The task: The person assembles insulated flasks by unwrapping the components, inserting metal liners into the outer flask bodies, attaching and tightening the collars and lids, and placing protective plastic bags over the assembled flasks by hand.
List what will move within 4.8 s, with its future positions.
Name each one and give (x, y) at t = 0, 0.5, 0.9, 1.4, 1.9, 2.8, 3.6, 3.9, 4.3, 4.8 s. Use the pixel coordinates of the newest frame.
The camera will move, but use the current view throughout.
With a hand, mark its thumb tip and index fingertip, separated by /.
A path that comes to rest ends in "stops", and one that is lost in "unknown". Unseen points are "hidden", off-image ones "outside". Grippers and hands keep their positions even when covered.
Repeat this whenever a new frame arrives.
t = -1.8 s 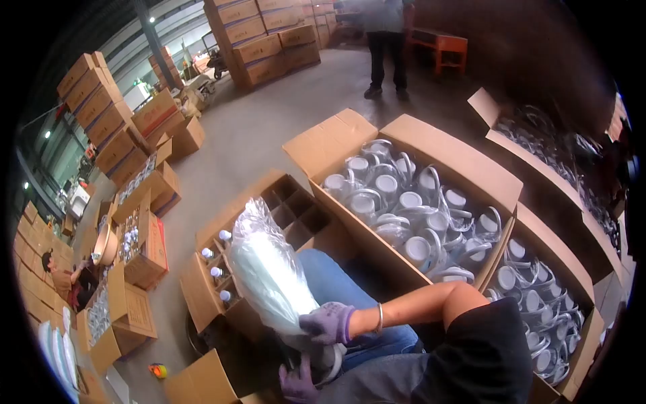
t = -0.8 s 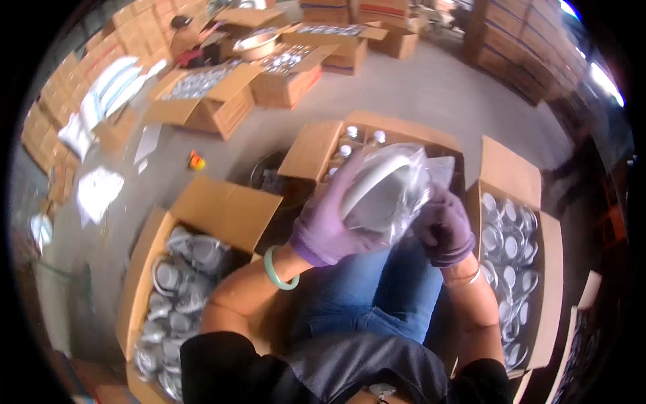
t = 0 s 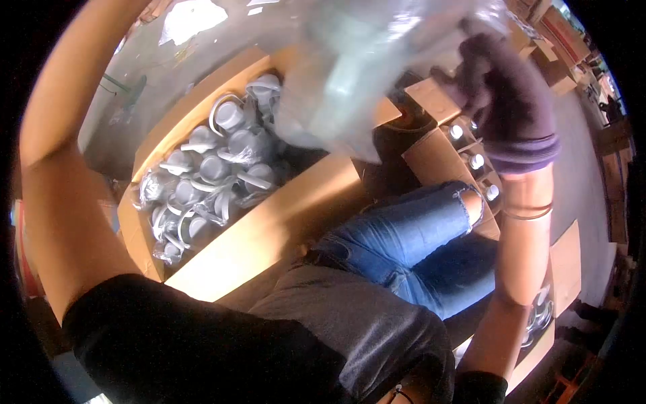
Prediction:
mint green flask with gray handle: (391, 135) (289, 113) (297, 96) (303, 128) (370, 158) hidden hidden hidden hidden hidden
clear plastic bag: (398, 131) (291, 105) (294, 112) (297, 139) (362, 164) hidden hidden hidden hidden hidden
mint green flask with gray handle: (501, 344) (501, 344) (501, 344) (501, 344) (501, 344) (501, 344) (524, 373) (574, 377) (537, 256) (502, 250)

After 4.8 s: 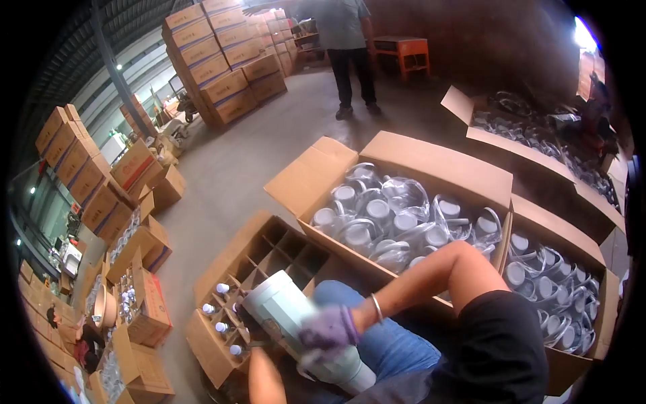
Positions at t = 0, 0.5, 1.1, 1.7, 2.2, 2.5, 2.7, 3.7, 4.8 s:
mint green flask with gray handle: (303, 328) (302, 336) (285, 334) (284, 331) (288, 327) (288, 327) (288, 327) (288, 327) (294, 335)
gray round screw-on flask base: (264, 288) (263, 294) (239, 297) (232, 293) (287, 258) (294, 261) (286, 262) hidden (258, 260)
shiny silver flask liner: (275, 307) (275, 307) (275, 307) hidden hidden hidden hidden (239, 206) (258, 305)
left hand: (238, 293)/(255, 287) (240, 308)/(243, 303) (236, 319)/(227, 302) (218, 332)/(206, 294) (278, 307)/(266, 295) (278, 306)/(268, 296) (280, 307)/(271, 297) (201, 290)/(197, 271) (239, 330)/(228, 296)
right hand: (322, 362)/(314, 349) (267, 284)/(262, 285) (254, 290)/(239, 284) (271, 289)/(250, 283) (295, 240)/(286, 249) (305, 242)/(308, 242) (308, 244)/(310, 242) (262, 195)/(247, 190) (248, 269)/(252, 274)

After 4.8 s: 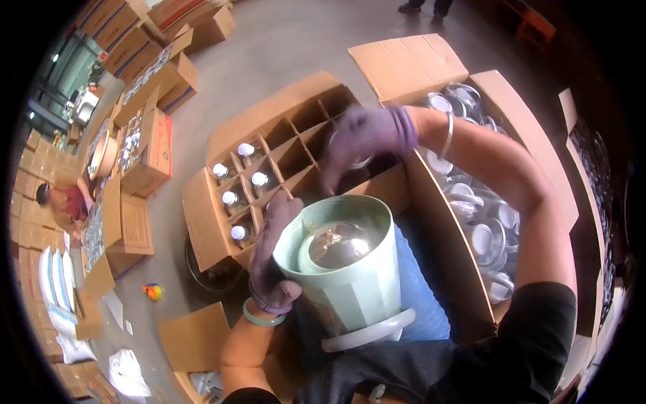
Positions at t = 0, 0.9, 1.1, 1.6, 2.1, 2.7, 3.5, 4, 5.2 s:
gray round screw-on flask base: (353, 154) (302, 144) (314, 143) (248, 113) (308, 155) (303, 213) (314, 202) (327, 207) (322, 204)
left hand: (295, 291)/(275, 198) (301, 156)/(296, 136) (307, 164)/(290, 127) (246, 136)/(233, 113) (227, 195)/(211, 157) (239, 239)/(276, 216) (233, 211)/(291, 190) (302, 230)/(297, 195) (254, 231)/(298, 202)
right hand: (335, 164)/(328, 169) (322, 167)/(299, 116) (294, 93)/(286, 98) (292, 162)/(304, 102) (372, 161)/(331, 141) (356, 219)/(323, 209) (344, 197)/(327, 185) (366, 176)/(324, 187) (346, 168)/(315, 180)

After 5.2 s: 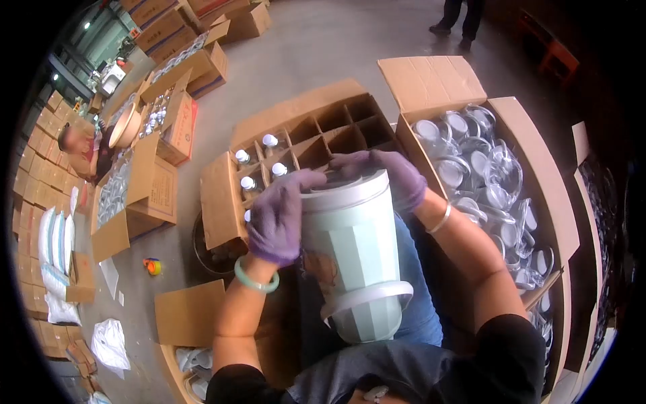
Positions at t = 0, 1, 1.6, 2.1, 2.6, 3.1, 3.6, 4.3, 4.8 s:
mint green flask with gray handle: (353, 263) (351, 270) (362, 283) (397, 297) (361, 256) (350, 255) (350, 255) (337, 272) (341, 234)
gray round screw-on flask base: (341, 186) (331, 200) (353, 226) (401, 227) (348, 186) (336, 183) (336, 183) (326, 183) hidden
clear plastic bag: hidden hidden hidden hidden (508, 167) (404, 117) (326, 160) (351, 233) (402, 237)
left hand: (286, 185)/(322, 176) (298, 164)/(321, 158) (332, 223)/(371, 187) (397, 212)/(408, 195) (344, 177)/(360, 164) (345, 118)/(348, 115) (298, 235)/(295, 225) (349, 362)/(335, 341) (281, 268)/(253, 226)
right hand: (367, 155)/(338, 162) (356, 234)/(325, 192) (366, 230)/(352, 227) (395, 259)/(381, 239) (508, 177)/(512, 180) (395, 141)/(381, 136) (414, 241)/(402, 235) (398, 278)/(391, 262) (403, 293)/(404, 288)

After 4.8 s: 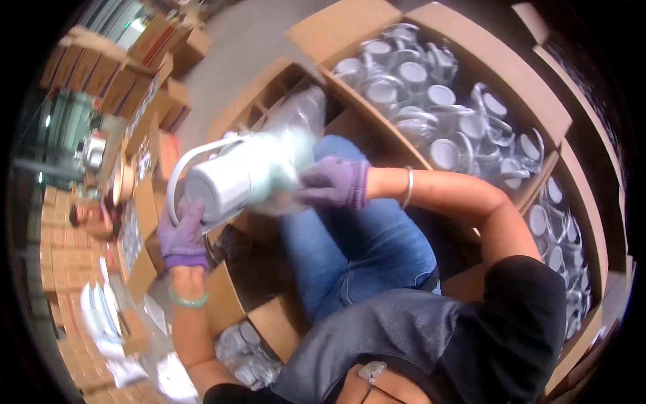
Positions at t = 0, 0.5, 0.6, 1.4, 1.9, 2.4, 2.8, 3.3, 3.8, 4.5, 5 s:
mint green flask with gray handle: (247, 172) (325, 35) (344, 29) (447, 49) (475, 60) hidden hidden hidden hidden hidden hidden
clear plastic bag: (283, 151) (365, 46) (377, 39) (450, 58) (468, 65) hidden hidden hidden hidden hidden hidden
mint green flask with gray handle: hidden (438, 59) (438, 59) (438, 59) (438, 59) (432, 55) (439, 40) outside (244, 177) (289, 198) (269, 186)
gray round screw-on flask base: hidden hidden hidden hidden hidden hidden hidden hidden hidden (242, 134) (222, 133)
left hand: (195, 203)/(182, 187) outside (333, 0)/outside unknown
right hand: (303, 199)/(312, 197) (372, 82)/(379, 61) (381, 60)/(389, 37) unknown

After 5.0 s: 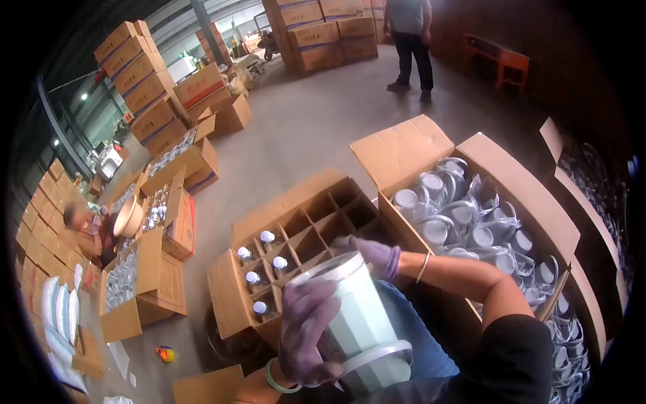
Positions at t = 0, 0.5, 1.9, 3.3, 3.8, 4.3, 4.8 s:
gray round screw-on flask base: (328, 271) (332, 269) (349, 237) hidden (343, 232) (343, 232) (341, 224)
shiny silver flask liner: hidden hidden (280, 290) (319, 205) (321, 262) (333, 291) (336, 293)
left hand: (321, 320)/(316, 274) (313, 312)/(306, 267) (270, 281)/(260, 274) (248, 246)/(272, 229) (303, 291)/(276, 250) (313, 298)/(314, 274) (284, 245)/(299, 249)
right hand: (347, 238)/(328, 244) (346, 237)/(322, 244) (358, 230)/(370, 213) (326, 178)/(317, 169) (340, 261)/(323, 257) (343, 274)/(343, 272) (348, 221)/(354, 220)

